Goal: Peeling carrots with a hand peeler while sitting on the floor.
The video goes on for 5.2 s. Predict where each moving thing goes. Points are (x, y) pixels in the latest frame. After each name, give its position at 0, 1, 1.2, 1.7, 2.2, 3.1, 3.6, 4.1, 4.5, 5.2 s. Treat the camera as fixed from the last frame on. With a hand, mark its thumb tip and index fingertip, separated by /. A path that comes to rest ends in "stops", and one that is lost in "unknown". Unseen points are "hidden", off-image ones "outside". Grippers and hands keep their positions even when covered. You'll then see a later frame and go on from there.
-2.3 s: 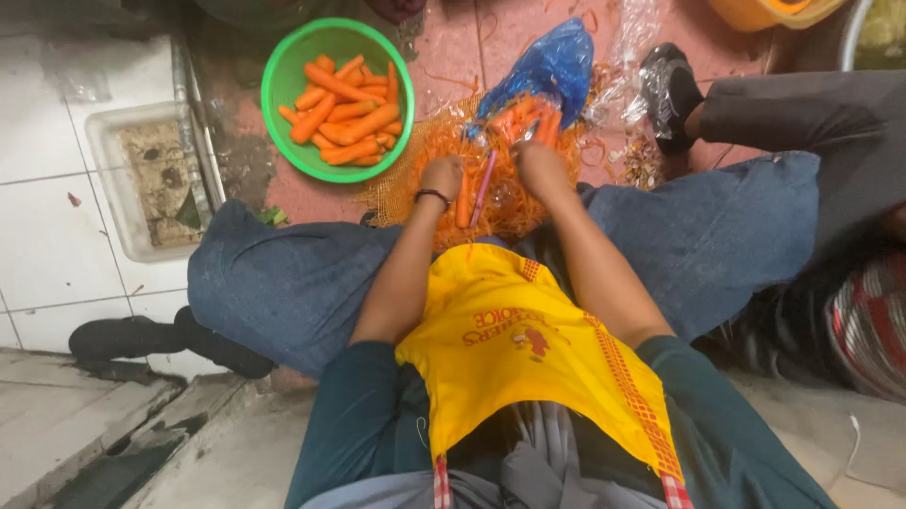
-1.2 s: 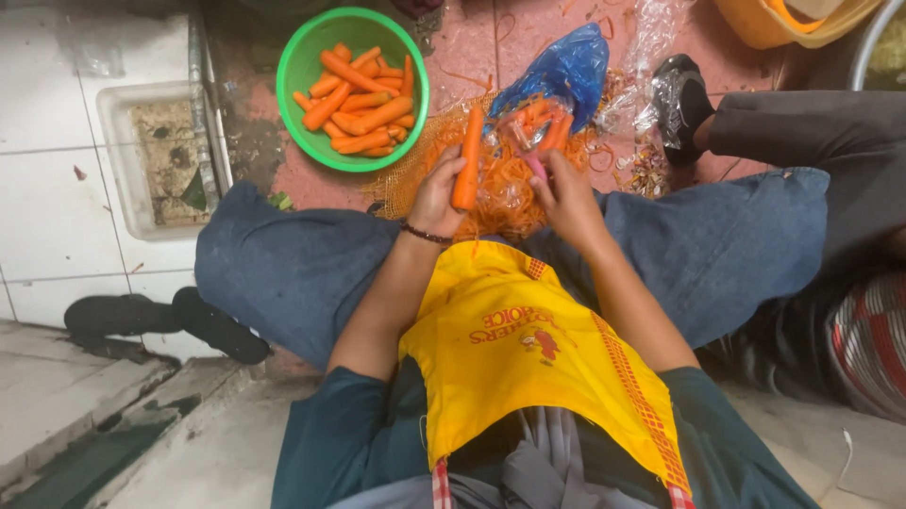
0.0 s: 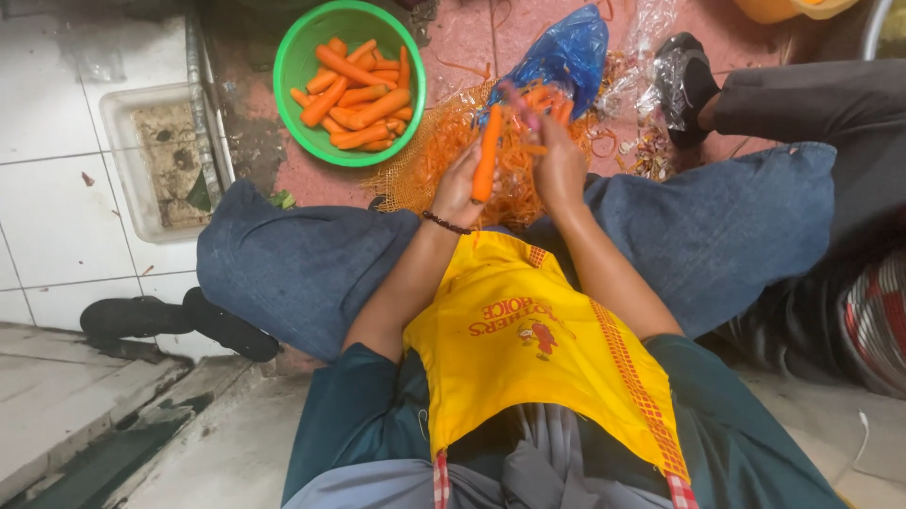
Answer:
pink hand peeler: (518, 106) (464, 172) (474, 154) (461, 171) (520, 109) (460, 168) (506, 124) (498, 130) (485, 138) (489, 131)
tapered orange carrot: (487, 153) (448, 136) (462, 142) (444, 130) (477, 141) (439, 127) (459, 141) (464, 141) stops
left hand: (473, 146)/(486, 130) (434, 134)/(445, 120) (460, 144)/(463, 124) (430, 130)/(444, 117) (468, 141)/(484, 125) (425, 127)/(440, 116) (449, 137)/(460, 130) (455, 136)/(467, 118) (452, 136)/(463, 117) (455, 135)/(465, 128)
right hand: (532, 140)/(531, 122) (492, 192)/(493, 181) (498, 172)/(501, 162) (481, 189)/(485, 177) (541, 127)/(543, 119) (478, 183)/(483, 172) (517, 139)/(522, 132) (512, 145)/(511, 141) (504, 150)/(505, 142) (506, 144)/(508, 134)

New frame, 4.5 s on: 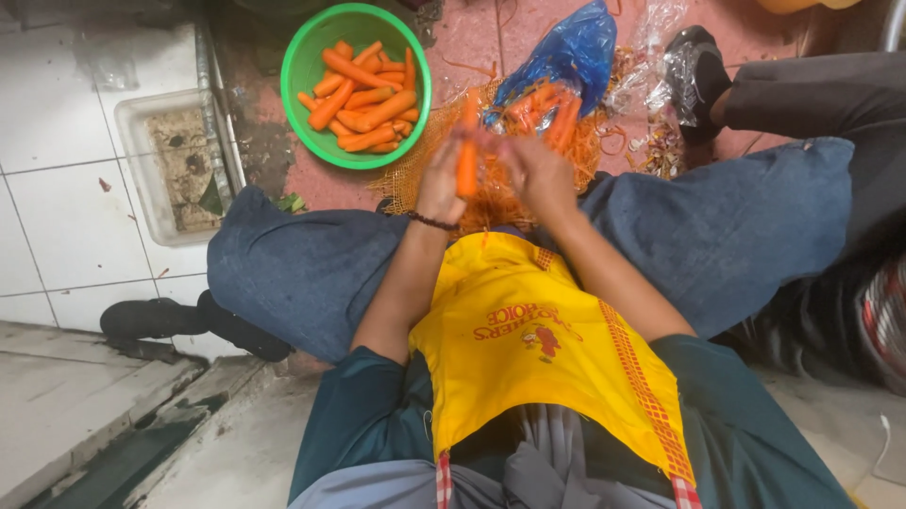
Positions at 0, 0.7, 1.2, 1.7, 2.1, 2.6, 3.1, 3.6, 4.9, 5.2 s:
pink hand peeler: (484, 140) (488, 133) (464, 174) (484, 146) (511, 120) (463, 173) (483, 149) (544, 91) (497, 131) (517, 118)
tapered orange carrot: (467, 146) (469, 145) (444, 130) (453, 135) (479, 157) (446, 131) (459, 135) (487, 151) (480, 135) (479, 139)
left hand: (453, 138)/(463, 119) (456, 137)/(466, 129) (430, 130)/(447, 125) (441, 131)/(465, 129) (465, 144)/(477, 139) (431, 128)/(452, 114) (448, 130)/(470, 130) (477, 149)/(494, 139) (480, 150)/(480, 132) (482, 155)/(475, 131)
right hand: (504, 152)/(504, 143) (506, 146)/(508, 136) (482, 187)/(485, 175) (505, 163)/(504, 155) (520, 133)/(522, 125) (483, 186)/(487, 176) (502, 161)/(505, 157) (553, 112)/(556, 108) (514, 144)/(519, 140) (527, 134)/(530, 132)

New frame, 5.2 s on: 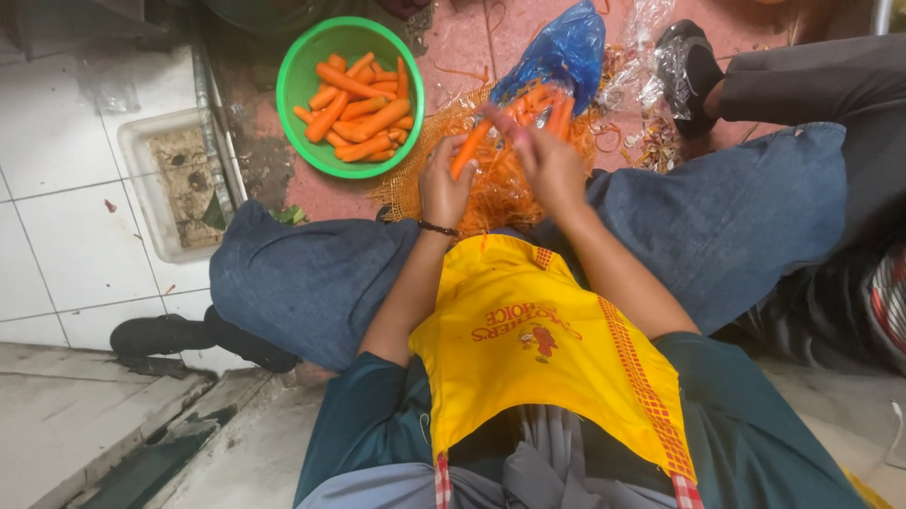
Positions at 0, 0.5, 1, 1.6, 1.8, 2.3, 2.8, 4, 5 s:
pink hand peeler: (507, 124) (506, 128) (511, 142) (569, 113) (565, 114) (559, 88) (505, 111) (471, 152) (458, 165)
tapered orange carrot: (470, 147) (474, 147) (476, 151) (387, 127) (355, 92) stops
long orange carrot: hidden hidden hidden hidden hidden (528, 115) (490, 158) (462, 163) (449, 151)
clear plastic bag of carrots: (542, 110) (542, 110) (542, 110) (542, 110) (533, 113) (522, 111) (478, 143) (518, 131) (518, 131)
left hand: (475, 163)/(466, 139) (473, 163)/(466, 139) (471, 170)/(466, 143) (403, 149)/(354, 119) (426, 154)/(386, 129) (449, 159)/(430, 136) (468, 144)/(469, 135) (436, 136)/(454, 137) (440, 136)/(458, 144)
right hand: (517, 140)/(521, 138) (513, 139)/(519, 139) (511, 146)/(519, 144) (558, 127)/(571, 127) (554, 130)/(564, 129) (545, 107)/(544, 103) (503, 142)/(501, 137) (467, 175)/(473, 165) (478, 183)/(480, 172)

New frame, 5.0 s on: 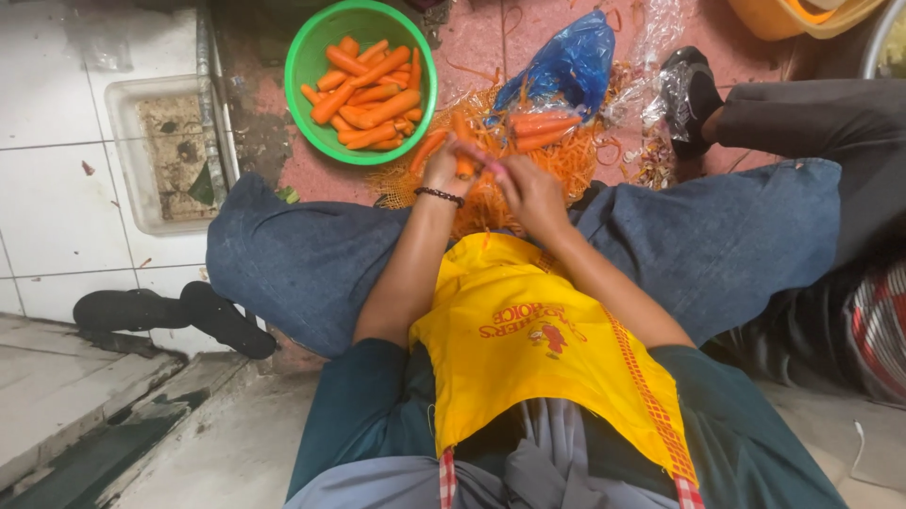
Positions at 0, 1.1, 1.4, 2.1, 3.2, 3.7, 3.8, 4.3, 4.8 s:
pink hand peeler: (480, 156) (519, 106) (475, 160) (466, 170) (485, 146) (530, 106) (487, 152) (524, 110) (546, 96)
long orange carrot: (462, 144) (485, 151) (455, 138) (449, 134) (458, 135) (471, 142) (453, 135) (467, 143) (480, 149)
left hand: (454, 128)/(471, 138) (470, 136)/(489, 145) (441, 129)/(465, 139) (433, 127)/(449, 125) (442, 130)/(461, 131) (459, 138)/(473, 121) (439, 129)/(458, 125) (458, 134)/(477, 127) (466, 140)/(481, 129)
right hand: (498, 175)/(500, 165) (527, 131)/(533, 128) (496, 176)/(499, 166) (488, 186)/(485, 174) (510, 163)/(513, 147) (542, 129)/(546, 123) (503, 171)/(510, 165) (539, 128)/(543, 129) (545, 116)/(551, 110)

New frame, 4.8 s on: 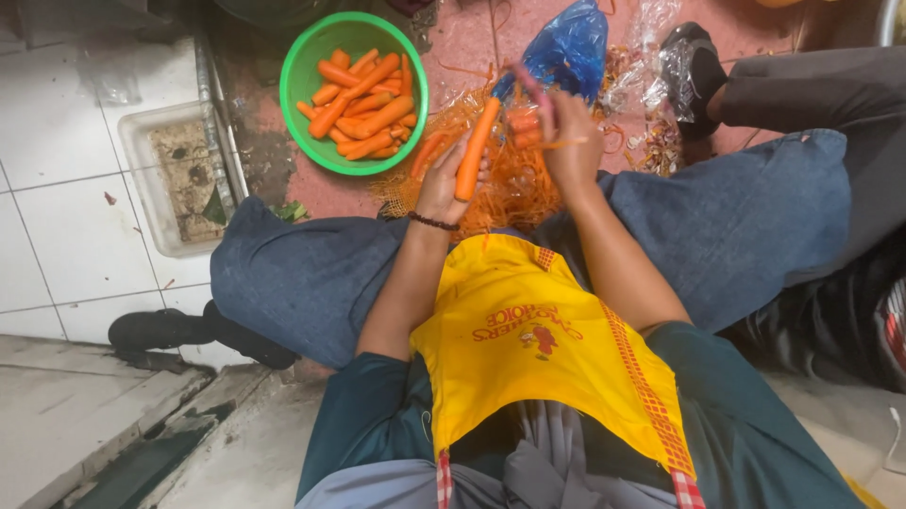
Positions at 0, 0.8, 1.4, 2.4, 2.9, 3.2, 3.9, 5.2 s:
pink hand peeler: (534, 89) (459, 173) (453, 181) stops
long orange carrot: (476, 148) (437, 131) (437, 137) (440, 139) (437, 138) (430, 135) (435, 139) (437, 140)
left hand: (460, 141)/(476, 128) (421, 131)/(433, 111) (422, 136)/(435, 121) (423, 133)/(438, 121) (424, 133)/(440, 120) (417, 132)/(426, 111) (420, 133)/(436, 116) (421, 131)/(440, 126)
right hand: (534, 110)/(541, 103) (477, 185)/(482, 173) (472, 191)/(477, 180) stops

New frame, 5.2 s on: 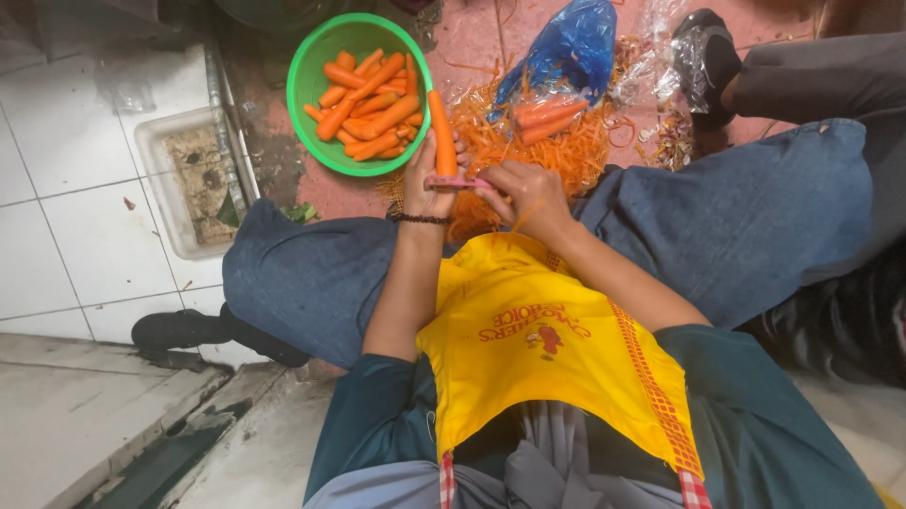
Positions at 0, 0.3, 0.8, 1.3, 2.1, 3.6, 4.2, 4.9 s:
pink hand peeler: (459, 182) (526, 90) (527, 89) (511, 102) (535, 143) (468, 163) (472, 164) (472, 155)
long orange carrot: (443, 137) (474, 155) (477, 157) (475, 164) (345, 118) stops
small orange carrot: hidden (433, 151) (433, 151) (433, 151) hidden (445, 124) (450, 134) (458, 142)
left hand: (425, 129)/(445, 124) (465, 143)/(487, 150) (463, 147)/(484, 144) (462, 152)/(481, 138) (433, 149)/(428, 144) (429, 106)/(448, 109) (431, 122)/(446, 118) (435, 131)/(450, 118)
right hand: (477, 189)/(482, 182) (532, 115)/(536, 118) (532, 110)/(536, 106) (524, 118)/(528, 120) (559, 159)/(557, 152) (486, 182)/(489, 169) (488, 178)/(492, 167) (489, 169)/(491, 160)

